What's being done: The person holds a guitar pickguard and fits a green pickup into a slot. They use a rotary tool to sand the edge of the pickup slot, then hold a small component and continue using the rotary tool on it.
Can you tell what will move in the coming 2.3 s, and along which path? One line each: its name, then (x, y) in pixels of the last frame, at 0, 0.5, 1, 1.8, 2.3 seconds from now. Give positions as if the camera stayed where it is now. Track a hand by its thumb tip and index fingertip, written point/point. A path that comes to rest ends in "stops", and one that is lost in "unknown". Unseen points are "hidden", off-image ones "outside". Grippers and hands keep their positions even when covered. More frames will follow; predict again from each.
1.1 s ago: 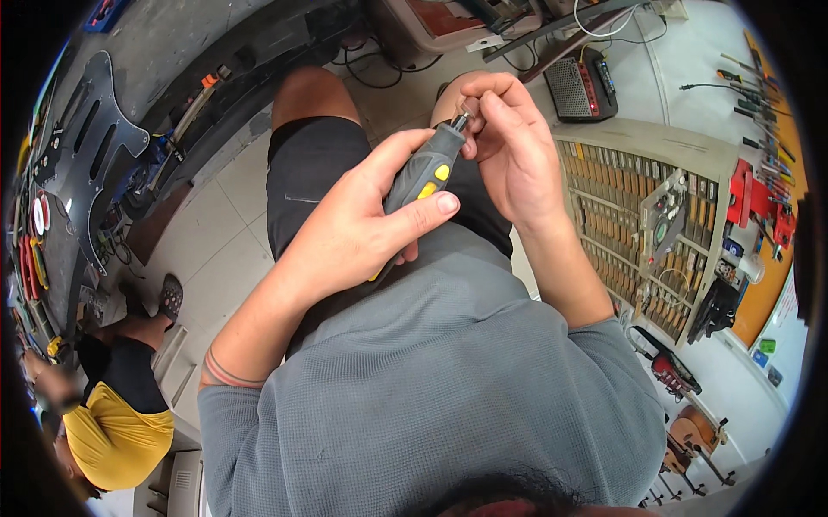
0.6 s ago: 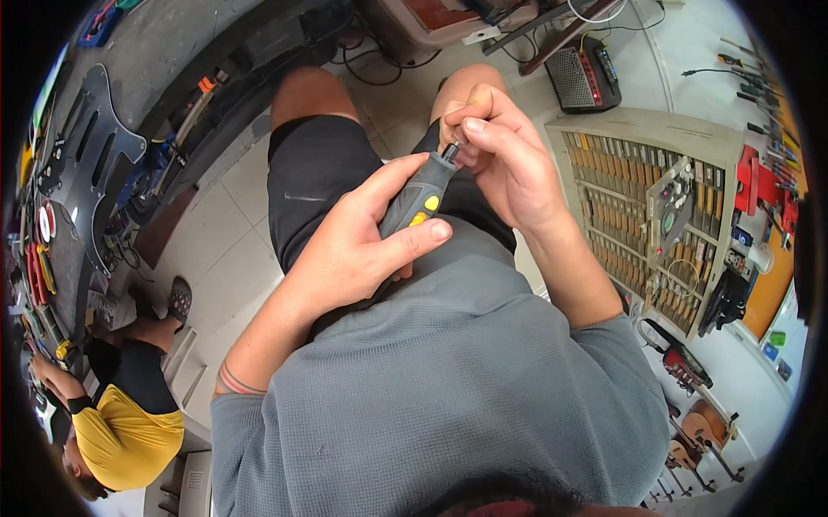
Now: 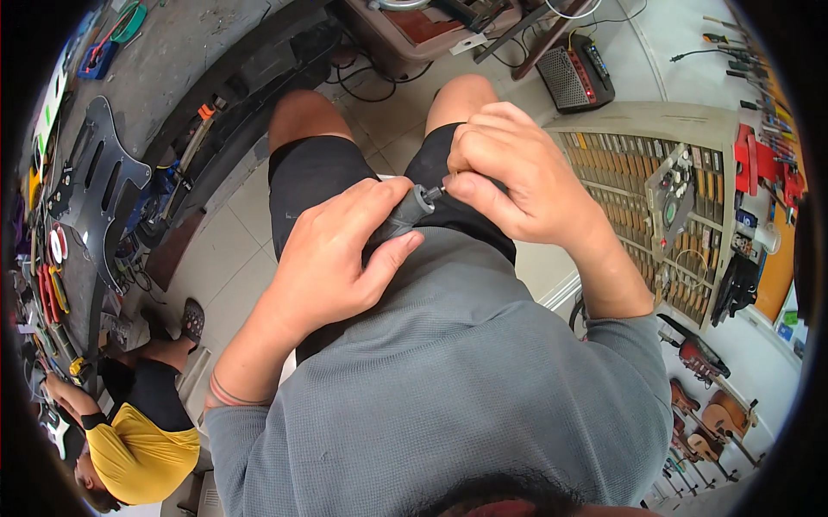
gray and yellow rotary tool: (396, 217) (398, 231) (395, 227) (268, 277) (233, 275)
small metal wrench: (445, 187) (459, 205) (443, 205) hidden hidden
left hand: (410, 239)/(404, 190) (408, 253)/(410, 202) (410, 249)/(406, 201) (286, 295)/(267, 256) (253, 282)/(230, 247)
right hand: (450, 188)/(453, 168) (445, 229)/(459, 207) (442, 209)/(449, 193) (297, 262)/(302, 238) outside

